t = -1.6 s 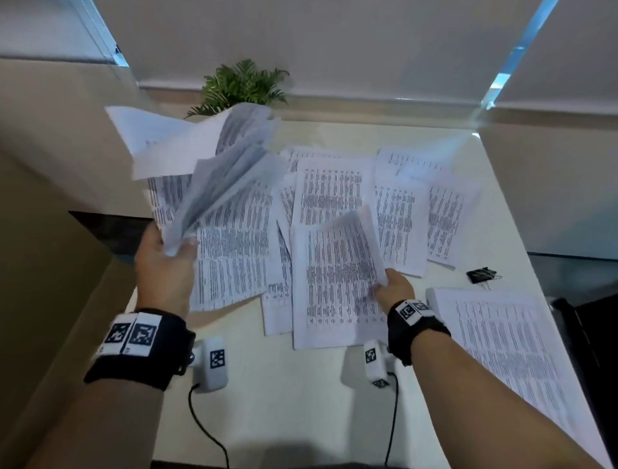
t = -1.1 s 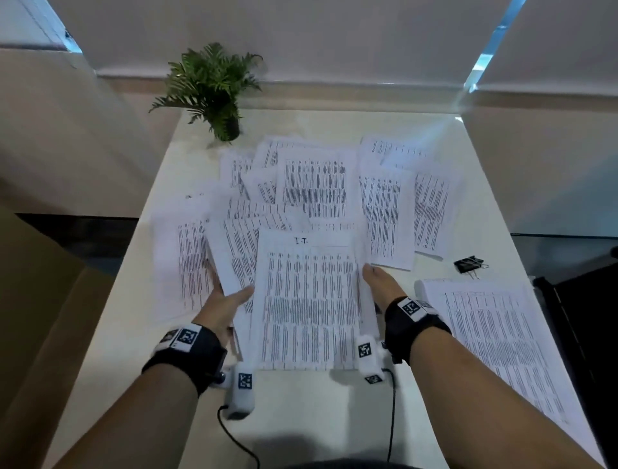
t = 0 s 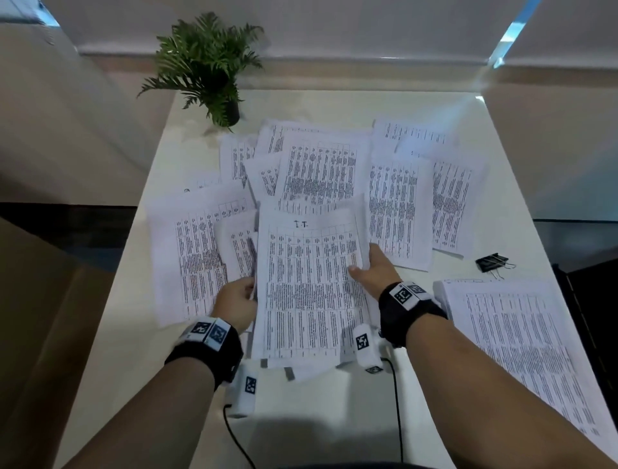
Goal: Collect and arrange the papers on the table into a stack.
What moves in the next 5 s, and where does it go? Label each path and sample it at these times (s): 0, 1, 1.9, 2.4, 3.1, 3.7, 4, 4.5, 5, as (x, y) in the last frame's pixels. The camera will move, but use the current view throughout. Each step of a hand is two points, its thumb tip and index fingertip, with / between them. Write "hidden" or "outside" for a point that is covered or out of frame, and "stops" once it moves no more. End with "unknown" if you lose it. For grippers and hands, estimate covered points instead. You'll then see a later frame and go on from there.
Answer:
bundle of printed sheets with handwritten headings: (309, 288) (292, 267) (314, 295) (317, 296) (309, 298) (315, 300) (330, 297) (319, 312) (307, 328)
few loose printed sheets: (191, 251) (185, 253) (268, 196) (199, 110) (283, 273) (250, 265) (190, 212) (320, 319) hidden
left hand: (267, 296)/(272, 289) (194, 279)/(189, 268) (154, 246)/(167, 228) (164, 192)/(134, 164) (246, 295)/(241, 283) (219, 283)/(197, 283) (153, 245)/(121, 235) (249, 303)/(231, 295) (266, 325)/(235, 303)
right hand: (349, 264)/(359, 248) (343, 237)/(359, 213) (369, 282)/(368, 276) (373, 278)/(376, 262) (389, 236)/(351, 254) (376, 266)/(374, 254) (381, 266)/(383, 237) (376, 263)/(387, 255) (355, 313)/(349, 288)

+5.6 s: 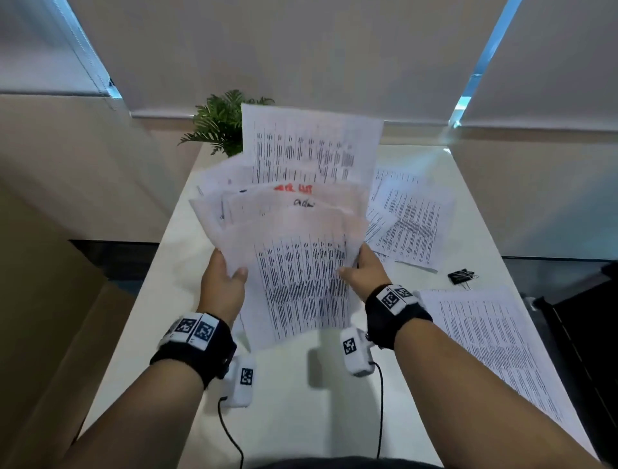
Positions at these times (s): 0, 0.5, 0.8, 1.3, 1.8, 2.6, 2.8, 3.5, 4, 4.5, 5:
bundle of printed sheets with handwritten headings: (295, 256) (297, 255) (297, 246) (294, 246) (297, 240) (299, 241) (298, 230) (298, 246) (347, 249) (478, 353) (479, 364)
left hand: (243, 268)/(234, 242) (246, 277)/(241, 239) (250, 253)/(234, 218) (225, 207)/(219, 205) (251, 242)/(238, 217) (256, 248)/(245, 225) (253, 230)/(247, 206) (262, 266)/(256, 249) (304, 262)/(301, 245) (442, 363)/(441, 336) (449, 373)/(453, 352)
right hand: (340, 270)/(340, 241) (343, 256)/(349, 217) (337, 238)/(344, 202) (349, 198)/(357, 192) (339, 228)/(345, 200) (341, 238)/(348, 210) (345, 227)/(345, 209) (341, 254)/(343, 252) (399, 253)/(402, 258) (549, 351)/(537, 333) (546, 368)/(547, 350)

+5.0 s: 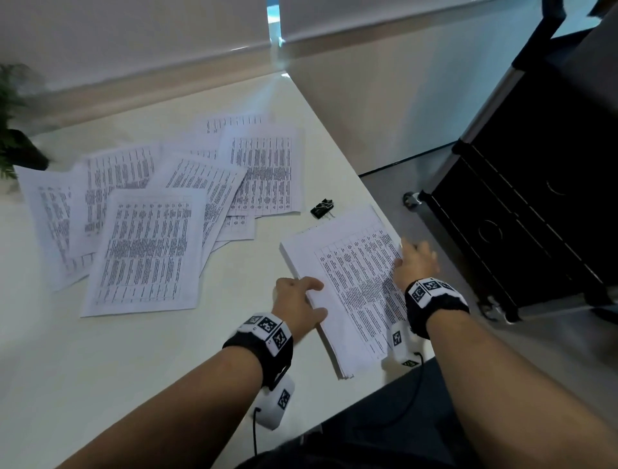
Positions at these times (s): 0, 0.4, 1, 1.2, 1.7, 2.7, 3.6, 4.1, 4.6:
bundle of printed sheets: (154, 218) (154, 218) (154, 218) (169, 215) (155, 276) outside (141, 257) (140, 267) (147, 276)
left hand: (323, 311)/(324, 288) (173, 256)/(159, 240) (71, 250)/(37, 239) (82, 243)/(38, 226) (59, 316)/(34, 293) outside (94, 297)/(70, 286) (91, 300)/(74, 295) (86, 298)/(62, 290)
right hand: (403, 266)/(402, 249) (260, 229)/(258, 227) (203, 224)/(228, 185) (231, 186)/(242, 185) (192, 242)/(193, 239) (234, 240)/(242, 237) (197, 218)/(196, 207) (199, 247)/(188, 244) (193, 259)/(178, 245)

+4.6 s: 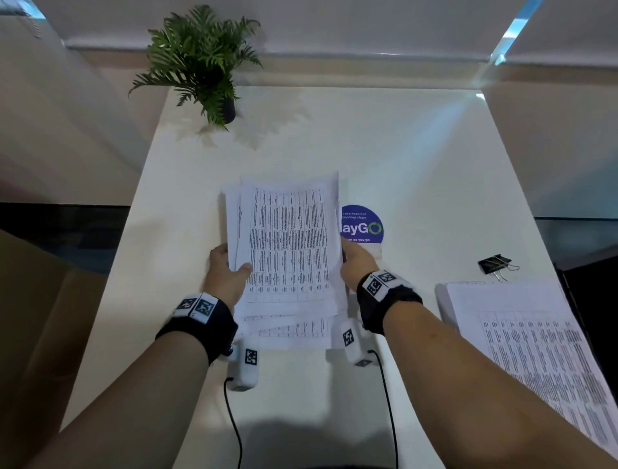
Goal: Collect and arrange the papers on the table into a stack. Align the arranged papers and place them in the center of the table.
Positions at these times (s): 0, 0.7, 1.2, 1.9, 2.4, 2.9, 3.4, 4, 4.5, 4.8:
thick stack of printed papers: (531, 353) (531, 353) (531, 353) (531, 353) (531, 353) (501, 370) (413, 340) (375, 283) (370, 287) (365, 216)
bundle of printed sheets: (288, 256) (273, 193) (269, 227) (335, 237) (482, 349) (509, 369) hidden hidden hidden hidden
left hand: (247, 263)/(227, 245) (233, 253)/(204, 209) (225, 245)/(209, 207) (278, 245)/(271, 225) (433, 344)/(430, 330) (474, 372)/(450, 345) (370, 336)/(358, 305) (318, 311)/(300, 268) (325, 276)/(323, 244) (305, 258)/(230, 275)
right hand: (348, 264)/(334, 243) (340, 224)/(341, 178) (327, 236)/(327, 197) (403, 242)/(403, 250) (575, 345)/(559, 320) (581, 371)/(584, 354) (485, 333)/(479, 315) (437, 294)/(450, 239) (406, 256)/(387, 234) (467, 203)/(467, 206)

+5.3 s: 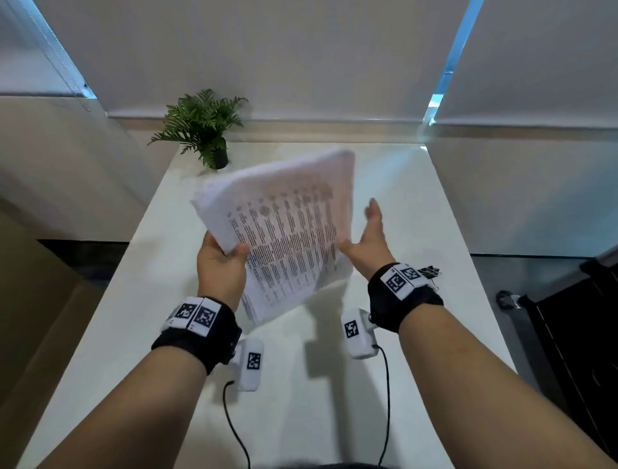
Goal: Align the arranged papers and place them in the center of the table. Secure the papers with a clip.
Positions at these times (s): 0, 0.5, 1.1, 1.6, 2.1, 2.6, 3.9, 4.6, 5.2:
black binder clip: (429, 273) (429, 273) (429, 273) (429, 273) (429, 273) (429, 273) (429, 273) (429, 273) (417, 269)
thick stack of printed papers: (285, 235) (289, 253) (278, 256) (269, 261) (280, 247) (280, 254) (320, 347) (325, 354) (325, 354)
left hand: (244, 246)/(233, 223) (245, 266)/(229, 233) (247, 254)/(225, 228) (242, 247)/(231, 231) (240, 245)/(227, 228) (250, 265)/(238, 247) (287, 337)/(276, 330) (289, 301)/(288, 294) (289, 301)/(287, 292)
right hand: (339, 242)/(368, 202) (338, 258)/(344, 217) (333, 236)/(320, 199) (278, 226)/(270, 217) (330, 220)/(334, 211) (326, 263)/(327, 243) (343, 332)/(337, 297) (389, 271)/(393, 266) (429, 265)/(429, 269)

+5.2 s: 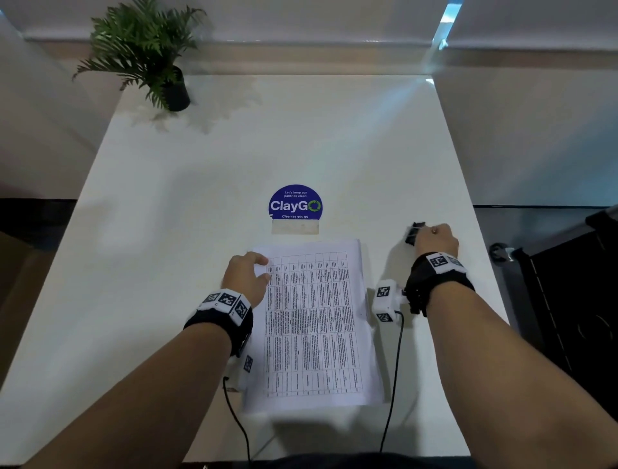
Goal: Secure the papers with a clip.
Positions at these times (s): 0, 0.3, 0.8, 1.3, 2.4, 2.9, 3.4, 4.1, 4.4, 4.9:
black binder clip: (414, 233) (307, 252) (296, 269) (289, 253) (270, 238) (267, 243) (278, 217) (296, 227) hidden hidden
thick stack of printed papers: (311, 324) (311, 324) (307, 327) (307, 324) (307, 331) (306, 332) (306, 330) (303, 326) (267, 255) (214, 247)
left hand: (267, 273)/(265, 262) (268, 273)/(257, 258) (265, 260)/(258, 239) (257, 262)/(262, 256) (255, 267)/(252, 254) (248, 264)/(248, 250) (245, 265)/(248, 250) (247, 287)/(244, 275) (198, 235)/(190, 214) (131, 254)/(98, 211)
right hand: (429, 229)/(428, 232) (319, 238)/(322, 248) (306, 251)/(295, 255) (288, 231)/(281, 234) (272, 218)/(256, 218) (264, 223)/(250, 224) (295, 212)/(274, 205) (337, 264)/(347, 240) (317, 229)/(322, 209) (267, 250)/(278, 191)

